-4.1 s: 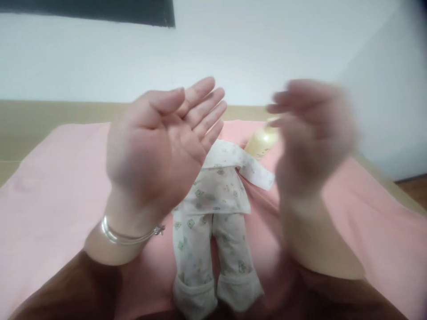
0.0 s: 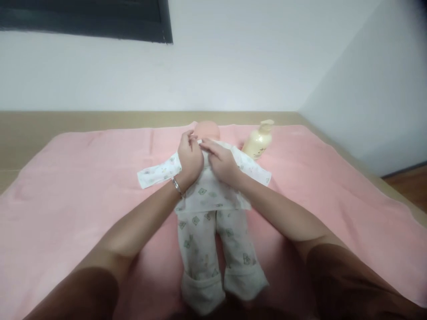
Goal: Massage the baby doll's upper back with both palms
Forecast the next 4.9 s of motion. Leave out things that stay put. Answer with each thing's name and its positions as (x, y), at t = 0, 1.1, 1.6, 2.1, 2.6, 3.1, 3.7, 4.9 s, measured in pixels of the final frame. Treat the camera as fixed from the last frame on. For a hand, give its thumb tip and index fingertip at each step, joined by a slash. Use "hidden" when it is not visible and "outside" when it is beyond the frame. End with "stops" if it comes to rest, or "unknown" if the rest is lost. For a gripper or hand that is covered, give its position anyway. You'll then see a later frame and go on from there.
left hand: (190, 139)/(193, 132) (194, 150)/(199, 145) (193, 150)/(199, 145) (194, 151)/(198, 145) (194, 151)/(199, 145) (193, 151)/(199, 146) (191, 154)/(198, 147) (192, 147)/(198, 147)
right hand: (210, 155)/(197, 144) (203, 165)/(204, 148) (204, 158)/(206, 143) (211, 154)/(211, 143) (210, 147)/(209, 138) (203, 156)/(200, 143) (201, 164)/(193, 153) (200, 171)/(191, 159)

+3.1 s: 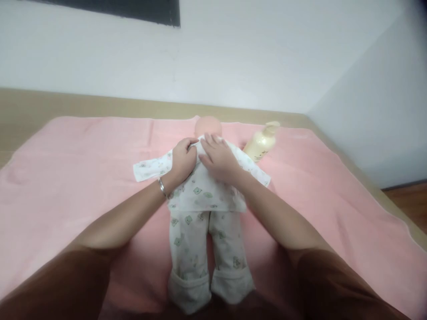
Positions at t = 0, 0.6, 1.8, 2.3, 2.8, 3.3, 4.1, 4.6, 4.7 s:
left hand: (192, 149)/(199, 144) (190, 152)/(198, 145) (192, 144)/(198, 145) (196, 149)/(198, 140) (204, 152)/(204, 151) (208, 160)/(212, 155) (204, 156)/(204, 159) (204, 148)/(204, 142) (205, 150)/(204, 142)
right hand: (202, 155)/(200, 141) (199, 163)/(193, 151) (197, 170)/(189, 157) (206, 153)/(208, 137) (211, 152)/(217, 143) (215, 148)/(216, 152) (215, 146)/(217, 136) (211, 154)/(214, 142) (212, 153)/(215, 140)

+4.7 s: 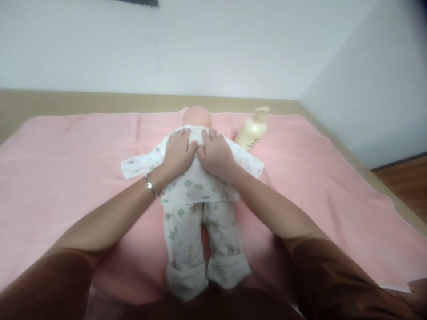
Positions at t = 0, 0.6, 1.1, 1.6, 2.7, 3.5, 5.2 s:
right hand: (202, 145)/(204, 131) (201, 146)/(201, 136) (202, 142)/(204, 129) (201, 145)/(204, 132) (201, 143)/(204, 141) (199, 147)/(196, 135) (205, 130)/(195, 115)

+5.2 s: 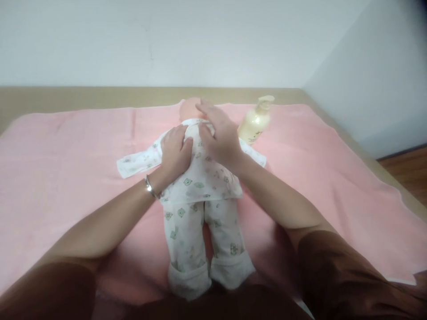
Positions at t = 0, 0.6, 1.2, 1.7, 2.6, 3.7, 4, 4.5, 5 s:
left hand: (189, 138)/(195, 136) (189, 138)/(195, 131) (190, 139)/(195, 131) (192, 142)/(194, 130) (224, 51)/(246, 71) (109, 70)/(150, 53) (88, 105)/(145, 38) (127, 78)/(159, 44) (156, 84)/(168, 54)
right hand: (204, 125)/(192, 108) (195, 138)/(189, 131) (200, 127)/(200, 136) (239, 73)/(225, 75) (253, 68)/(254, 61) (256, 99)/(247, 90) (257, 98)/(248, 90) (254, 91)/(248, 83) (247, 99)/(240, 91)

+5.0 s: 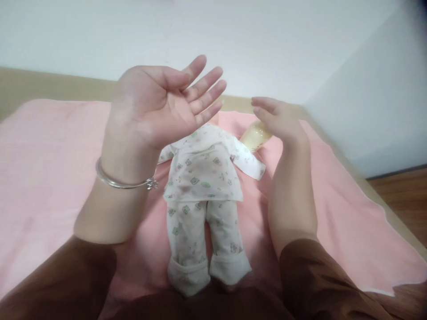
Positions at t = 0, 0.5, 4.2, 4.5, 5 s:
left hand: (183, 89)/(195, 63) (190, 92)/(200, 72) unknown
right hand: (256, 110)/(250, 101) (267, 112)/(261, 97) unknown

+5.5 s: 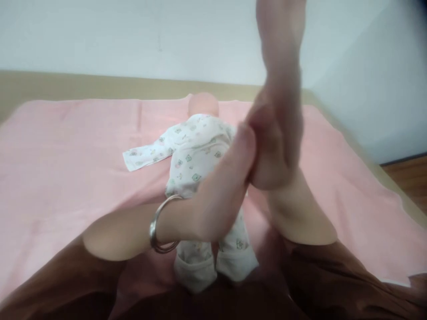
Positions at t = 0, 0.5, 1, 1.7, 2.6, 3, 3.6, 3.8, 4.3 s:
baby doll in white patterned pajamas: (199, 169) (199, 169) (208, 179) stops
left hand: (211, 110)/(276, 96) (162, 53)/(200, 33) (194, 111)/(201, 109) (189, 130)/(197, 123) stops

